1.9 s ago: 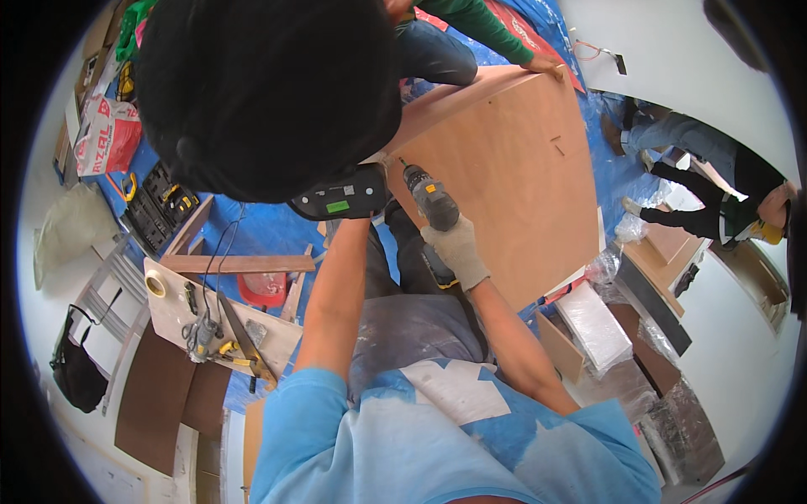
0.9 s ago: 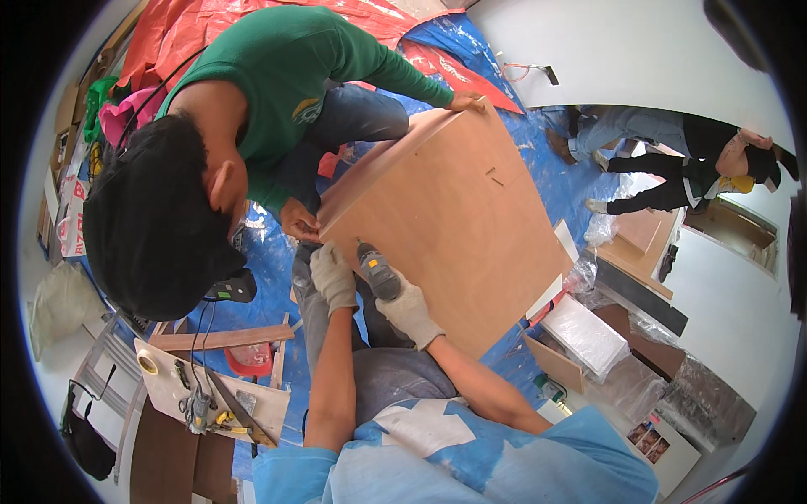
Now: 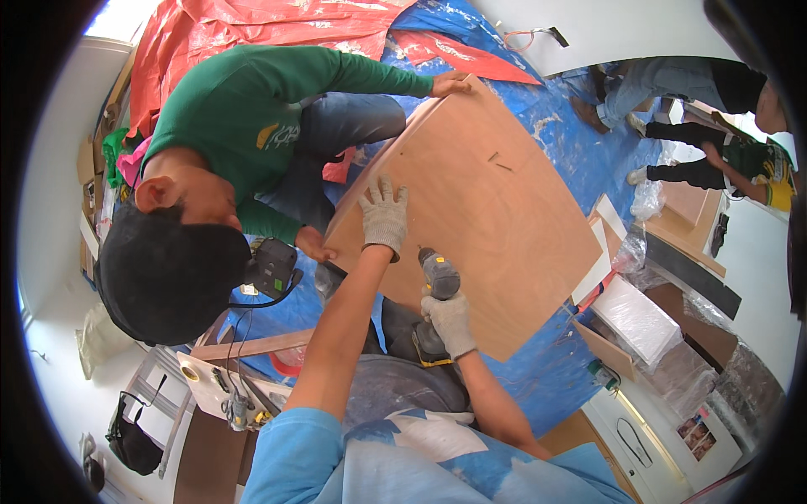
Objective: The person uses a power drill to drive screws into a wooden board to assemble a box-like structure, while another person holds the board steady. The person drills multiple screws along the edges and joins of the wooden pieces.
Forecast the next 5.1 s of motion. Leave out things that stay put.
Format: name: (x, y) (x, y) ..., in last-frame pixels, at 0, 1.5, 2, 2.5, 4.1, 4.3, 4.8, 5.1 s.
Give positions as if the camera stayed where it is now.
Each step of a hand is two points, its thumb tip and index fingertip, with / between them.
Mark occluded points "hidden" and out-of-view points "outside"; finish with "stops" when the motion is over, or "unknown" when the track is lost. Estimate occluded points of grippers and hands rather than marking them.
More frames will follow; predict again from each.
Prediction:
gray and yellow cordless drill: (439, 276) (445, 267) (443, 265) (444, 262) (373, 275) (375, 274) (361, 284) (361, 286)
dark screw: (419, 247) (409, 250) (407, 253) (405, 259) hidden hidden hidden hidden
left hand: (401, 212)/(403, 186) (376, 230)/(355, 209) (361, 268)/(342, 266) (364, 271)/(361, 267) (359, 243)/(359, 243) (354, 245)/(357, 244) (351, 251)/(353, 249) (354, 252)/(355, 251)
right hand: (427, 300)/(428, 292) (435, 294)/(435, 289) (437, 293)/(436, 288) (439, 291)/(439, 283) (374, 302)/(370, 271) (372, 302)/(368, 272) (366, 303)/(359, 273) (367, 304)/(358, 274)

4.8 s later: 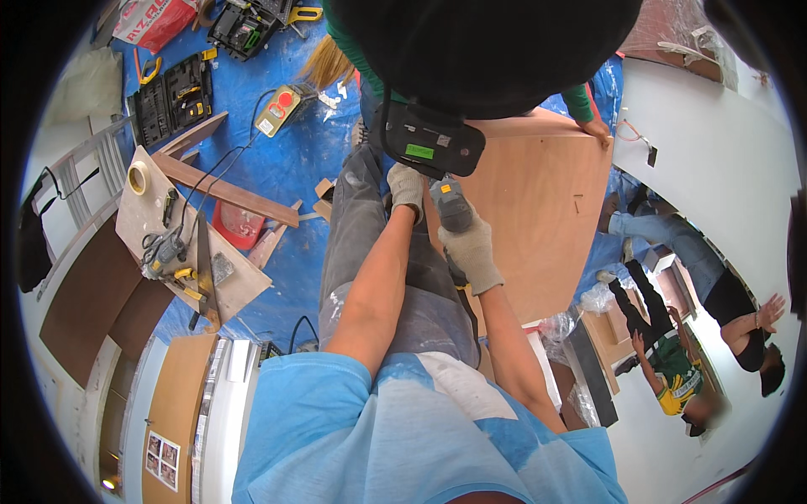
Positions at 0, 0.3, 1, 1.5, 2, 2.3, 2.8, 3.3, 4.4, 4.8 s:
gray and yellow cordless drill: (450, 207) (451, 209) (435, 206) (438, 203) (449, 202) (448, 201) (446, 201) (441, 192) (456, 197) (458, 195)
left hand: (416, 164)/(417, 162) (420, 167)/(418, 166) (410, 156)/(406, 154) (422, 156)/(420, 155) (435, 150)/(428, 156) (440, 149)/(428, 155) (439, 151)/(438, 158) (426, 153)/(426, 155) (387, 153)/(400, 167) (402, 152)/(407, 157)
right hand: (443, 226)/(454, 196) (445, 228)/(454, 196) (443, 222)/(449, 197) (443, 222)/(450, 200) (451, 222)/(462, 194) (449, 221)/(460, 194) (448, 219)/(458, 195) (445, 211)/(453, 191) (437, 211)/(463, 191) (450, 211)/(474, 193)

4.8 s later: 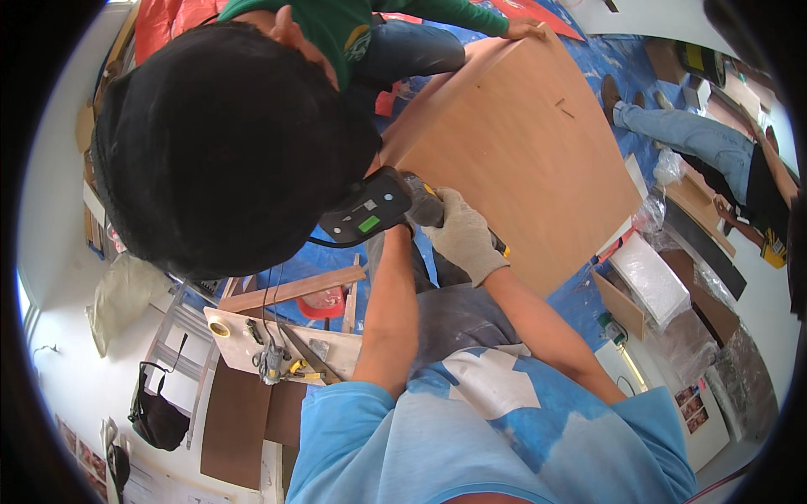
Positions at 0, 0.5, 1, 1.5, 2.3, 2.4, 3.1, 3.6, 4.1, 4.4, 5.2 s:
gray and yellow cordless drill: (422, 204) (410, 213) (406, 212) (397, 216) (408, 208) (410, 209) (418, 211) (413, 209) (400, 207) stops
dark screw: (403, 172) (393, 173) (388, 172) (374, 175) (392, 171) (393, 171) (394, 171) (390, 171) (389, 169) (391, 168) hidden
left hand: (380, 178)/(389, 177) (383, 177)/(381, 180) (387, 178)/(385, 183) (362, 185)/(364, 187) (427, 198)/(422, 195) (427, 200)/(421, 197) (437, 203)/(430, 198) (433, 200)/(427, 196) (410, 196)/(409, 193) (404, 191)/(403, 188) (409, 185)/(406, 182)
right hand: (425, 223)/(435, 190) (420, 228)/(419, 197) (417, 229)/(418, 194) (403, 236)/(401, 202) (414, 232)/(420, 203) (414, 232)/(419, 202) (419, 235)/(421, 211) (417, 234)/(420, 210) (410, 224)/(418, 204) (410, 218)/(417, 200) (416, 212)/(419, 195)

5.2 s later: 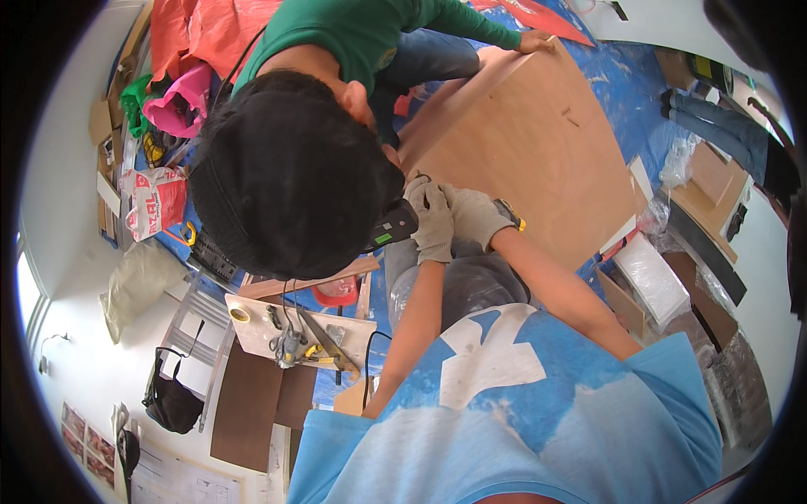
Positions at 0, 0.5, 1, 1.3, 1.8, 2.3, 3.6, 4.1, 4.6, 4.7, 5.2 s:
gray and yellow cordless drill: (426, 200) (425, 208) (424, 199) (428, 202) (425, 202) (443, 193) (542, 246) (548, 243) stops
dark screw: (572, 122) (572, 122) (572, 122) (572, 122) (572, 122) (572, 122) (518, 165) hidden hidden hidden hidden
left hand: (435, 188)/(433, 185) (435, 197)/(433, 194) (425, 182)/(425, 178) (436, 191)/(434, 186) (435, 187)/(434, 185) (454, 173)/(447, 169) (515, 170)/(510, 169) (474, 219)/(474, 208) (465, 212)/(464, 217) stops
right hand: (440, 211)/(443, 196) (436, 219)/(441, 205) (435, 210)/(441, 199) (439, 218)/(443, 200) (434, 215)/(439, 202) (442, 209)/(446, 199) (528, 262)/(527, 259) (535, 260)/(533, 258) stops

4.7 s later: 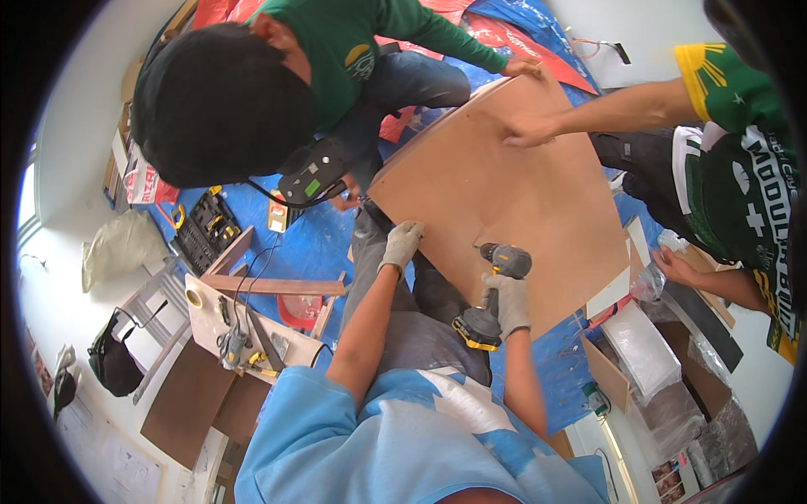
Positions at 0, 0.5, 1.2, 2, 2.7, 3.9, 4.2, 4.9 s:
gray and yellow cordless drill: (508, 261) (508, 262) (510, 261) (510, 261) (461, 261) (424, 243) (412, 238) (405, 228)
dark screw: hidden hidden hidden hidden (415, 209) (406, 195) (399, 188) (398, 185)
left hand: (423, 225)/(425, 233) (424, 228)/(425, 232) (428, 229)/(428, 232) (427, 223)/(430, 230) (401, 200)/(410, 197) (404, 190)/(416, 190) (401, 191)/(409, 189) (400, 188)/(408, 190)
right hand: (490, 277)/(493, 280) (490, 277)/(492, 281) (491, 278)/(493, 280) (490, 279)/(492, 278) (449, 294)/(448, 269) (428, 268)/(433, 225) (416, 257)/(424, 219) (411, 248)/(418, 211)

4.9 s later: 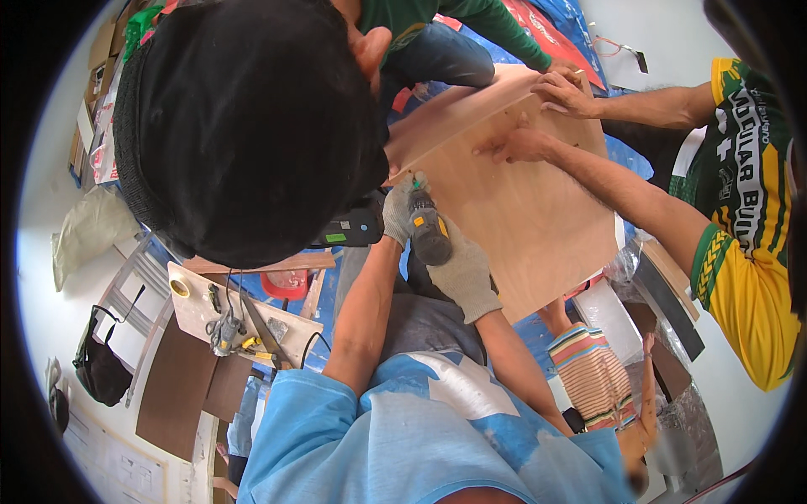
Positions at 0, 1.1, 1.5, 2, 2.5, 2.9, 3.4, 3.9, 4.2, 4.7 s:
gray and yellow cordless drill: (427, 231) (438, 217) (439, 214) (439, 215) (436, 217) (442, 213) (440, 214) (442, 218) (441, 215) (446, 211)
left hand: (410, 174)/(418, 177) (414, 164)/(417, 165) (419, 165)/(418, 169) (415, 163)/(417, 164) (417, 164)/(422, 169) (416, 169)/(426, 167) (440, 204)/(437, 196) (465, 219)/(460, 208) (465, 215)/(460, 204) (467, 204)/(462, 200)
right hand: (433, 251)/(442, 213) (445, 242)/(449, 209) (444, 238)/(450, 207) (446, 238)/(451, 206) (444, 237)/(450, 203) (448, 233)/(454, 204) (436, 237)/(446, 210) (439, 244)/(444, 231) stops

